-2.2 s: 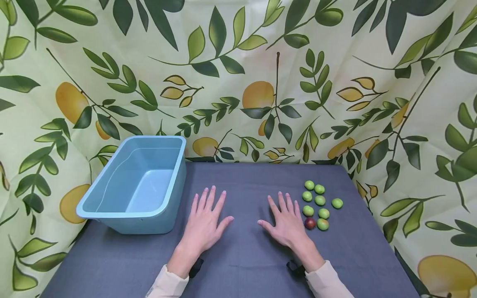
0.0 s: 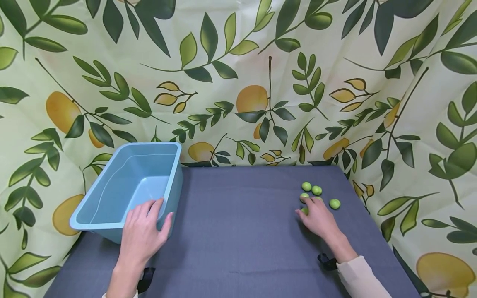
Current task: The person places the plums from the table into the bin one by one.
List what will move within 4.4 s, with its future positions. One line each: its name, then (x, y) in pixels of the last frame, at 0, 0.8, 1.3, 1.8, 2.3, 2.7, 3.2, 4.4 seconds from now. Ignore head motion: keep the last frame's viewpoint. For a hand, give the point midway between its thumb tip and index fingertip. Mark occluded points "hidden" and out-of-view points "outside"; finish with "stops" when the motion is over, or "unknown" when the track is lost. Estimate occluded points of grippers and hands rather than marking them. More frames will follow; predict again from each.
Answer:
light blue plastic bin: (133, 191) (132, 191) (133, 191) (137, 191) (145, 190) (153, 188) (160, 187) (177, 186)
green plum: (305, 212) (300, 211) (297, 210) (294, 209) (290, 208) (288, 207) (285, 206) (273, 193)
left hand: (166, 209) (164, 214) (165, 213) (170, 214) (178, 213) (184, 213) (191, 214) (209, 214)
right hand: (303, 206) (299, 211) (296, 211) (293, 209) (290, 208) (287, 208) (285, 207) (271, 193)

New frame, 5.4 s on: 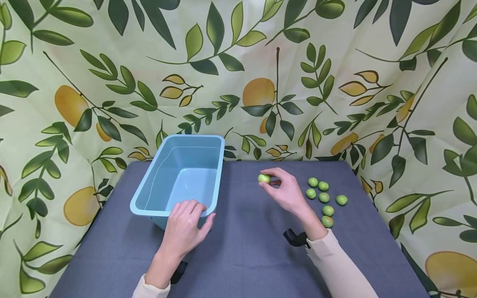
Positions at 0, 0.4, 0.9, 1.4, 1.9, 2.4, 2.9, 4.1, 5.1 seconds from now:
green plum: (264, 179) (251, 177) (233, 173) (217, 172) (211, 175) hidden hidden hidden hidden
right hand: (262, 180) (250, 178) (229, 174) (214, 173) (207, 176) (213, 177) (227, 181) (274, 192) (307, 188)

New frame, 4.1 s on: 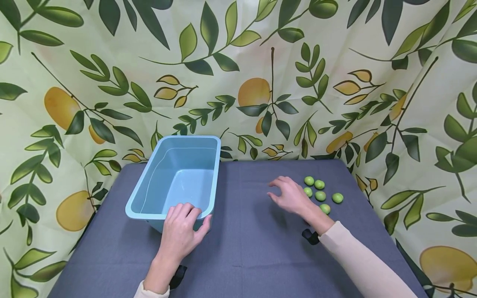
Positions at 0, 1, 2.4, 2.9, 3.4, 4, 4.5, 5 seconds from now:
green plum: (307, 192) hidden (296, 187) (291, 184) (282, 180) (269, 175) (256, 171) (243, 169)
right hand: (271, 192) (303, 187) (297, 189) (292, 185) (282, 181) (268, 177) (255, 173) (243, 169)

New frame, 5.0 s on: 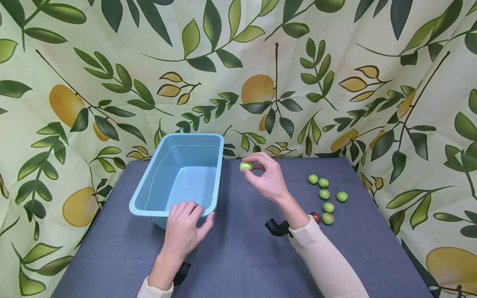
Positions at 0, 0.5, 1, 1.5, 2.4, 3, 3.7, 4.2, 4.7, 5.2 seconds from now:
green plum: (246, 167) (230, 166) (214, 170) (208, 176) (182, 168) stops
right hand: (246, 167) (228, 165) (213, 170) (205, 175) (217, 178) (239, 186) (266, 196) (289, 200) (307, 204) (313, 215)

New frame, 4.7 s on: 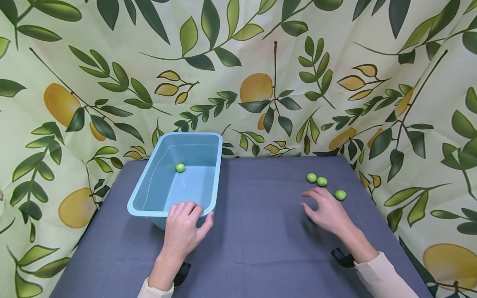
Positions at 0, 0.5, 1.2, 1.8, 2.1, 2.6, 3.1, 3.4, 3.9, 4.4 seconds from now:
dark red plum: (315, 217) (315, 217) (313, 216) (304, 208) (294, 205) (279, 200) (267, 192) (261, 188) (250, 177) (239, 171)
right hand: (306, 203) (312, 213) (314, 218) (304, 212) (293, 208) (279, 204) (266, 195) (260, 189) (249, 179) (237, 172)

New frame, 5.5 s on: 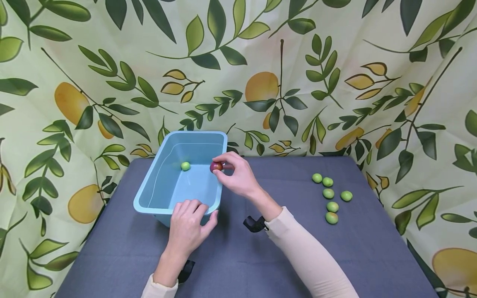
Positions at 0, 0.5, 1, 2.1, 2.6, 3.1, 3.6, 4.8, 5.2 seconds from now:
dark red plum: (216, 167) (211, 173) (182, 173) stops
right hand: (215, 168) (209, 173) (213, 173) (241, 172) (258, 173) (275, 173) (293, 172) (316, 178) (315, 182)

